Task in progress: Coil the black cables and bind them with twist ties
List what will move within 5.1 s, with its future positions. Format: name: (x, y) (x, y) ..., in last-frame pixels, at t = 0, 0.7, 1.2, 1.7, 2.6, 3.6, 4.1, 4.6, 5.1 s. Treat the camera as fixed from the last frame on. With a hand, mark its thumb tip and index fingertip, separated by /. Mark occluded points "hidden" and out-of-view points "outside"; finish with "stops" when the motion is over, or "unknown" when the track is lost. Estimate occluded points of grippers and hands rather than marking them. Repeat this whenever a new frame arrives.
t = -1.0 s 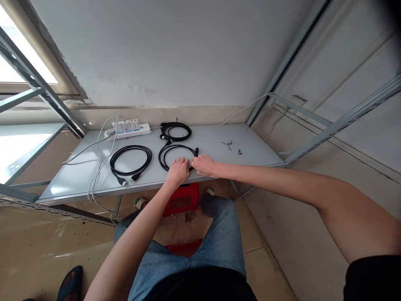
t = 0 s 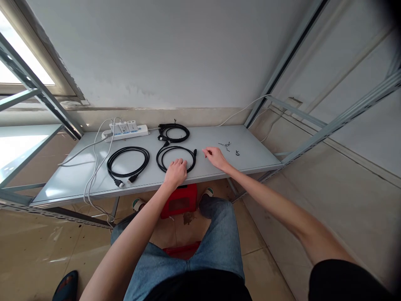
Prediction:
thin black twist tie: (222, 145) (222, 145) (222, 145) (222, 145) (218, 142) (201, 154) (187, 159) (185, 161) hidden
left hand: (184, 167)/(186, 168) (183, 167)/(185, 169) (183, 167)/(184, 169) (183, 168)/(184, 171) (183, 173)/(181, 176) (182, 167)/(182, 168) (184, 167)/(179, 168) (185, 166)/(180, 169) (181, 164)/(182, 165)
right hand: (202, 150)/(206, 158) (204, 153)/(201, 156) (220, 149)/(217, 144) (227, 147)/(226, 149) (220, 146)/(216, 146) (203, 154)/(199, 154) (188, 158)/(185, 159) (192, 156)/(188, 160) (188, 158)/(184, 164)

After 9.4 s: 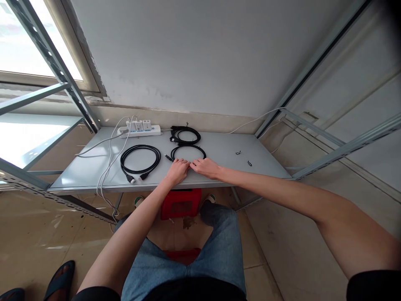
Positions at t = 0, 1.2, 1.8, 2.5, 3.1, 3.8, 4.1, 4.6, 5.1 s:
right hand: (200, 166)/(195, 167) (198, 165)/(200, 168) (200, 164)/(201, 160) (196, 166)/(196, 166) (204, 164)/(202, 168) (196, 167)/(200, 168) (199, 167)/(197, 167) (203, 165)/(199, 168) (203, 166)/(198, 165)

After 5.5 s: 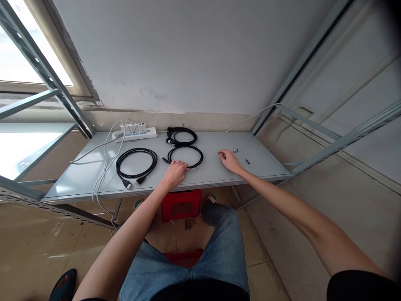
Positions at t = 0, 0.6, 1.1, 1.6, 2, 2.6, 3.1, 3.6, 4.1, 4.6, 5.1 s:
thin black twist tie: (197, 167) hidden hidden hidden (198, 167) (199, 164) (199, 164) (201, 161) (202, 162) (202, 163) (204, 160)
right hand: (222, 156)/(217, 155) (219, 160)/(213, 153) (199, 165)/(197, 170) (202, 169)/(197, 168) (198, 165)/(198, 167) (198, 164)/(199, 163) (201, 166)/(198, 167) (205, 161)/(205, 166) (206, 165)/(204, 167) (203, 164)/(203, 162) (203, 160)/(206, 167)

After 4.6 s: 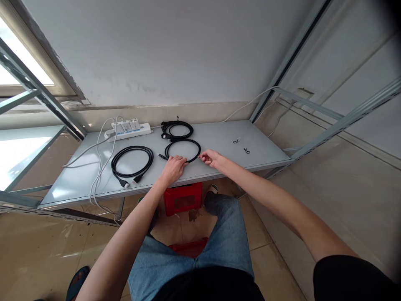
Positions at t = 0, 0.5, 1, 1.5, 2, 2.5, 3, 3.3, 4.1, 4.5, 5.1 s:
small coiled black cable: (183, 151) (183, 151) (183, 151) (183, 130) (167, 100) (180, 130) stops
large coiled black cable: (132, 163) (132, 163) (132, 163) (132, 163) (132, 163) (132, 163) (137, 165) (171, 163) (167, 156) stops
thin black twist tie: (200, 156) (201, 153) (201, 155) (196, 127) (189, 91) hidden hidden hidden hidden hidden hidden
looped black twist tie: (247, 150) (247, 150) (247, 150) (247, 150) (247, 150) (247, 150) (247, 150) (247, 150) (245, 149) (237, 147) (237, 147)
left hand: (186, 163)/(185, 167) (187, 163)/(185, 167) (186, 163)/(184, 169) (188, 130)/(185, 138) (169, 109)/(167, 115) (184, 137)/(181, 135) (154, 168)/(154, 168) (174, 178)/(177, 178) (180, 167)/(176, 170) stops
right hand: (201, 157)/(200, 155) (201, 153)/(204, 160) (219, 150)/(219, 154) (220, 150)/(219, 155) (220, 150)/(219, 155) (220, 150)/(219, 154) (220, 149)/(220, 154) (221, 151)/(221, 155) (247, 149)/(246, 152) (247, 150)/(244, 150) (244, 146)/(244, 146)

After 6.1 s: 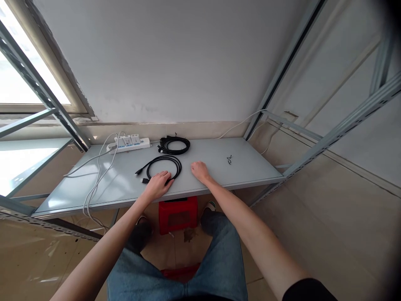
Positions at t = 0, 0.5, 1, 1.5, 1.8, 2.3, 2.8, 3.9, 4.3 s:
looped black twist tie: (229, 162) (229, 162) (229, 162) (229, 162) (229, 160) (190, 163) (182, 165) (176, 169) hidden
right hand: (195, 168)/(193, 173) (196, 168)/(194, 173) (195, 167)/(193, 171) (208, 161)/(205, 158) (230, 158)/(234, 158) (189, 162)/(192, 164) (182, 163)/(183, 166) (175, 169)/(174, 173) (176, 172)/(170, 174)

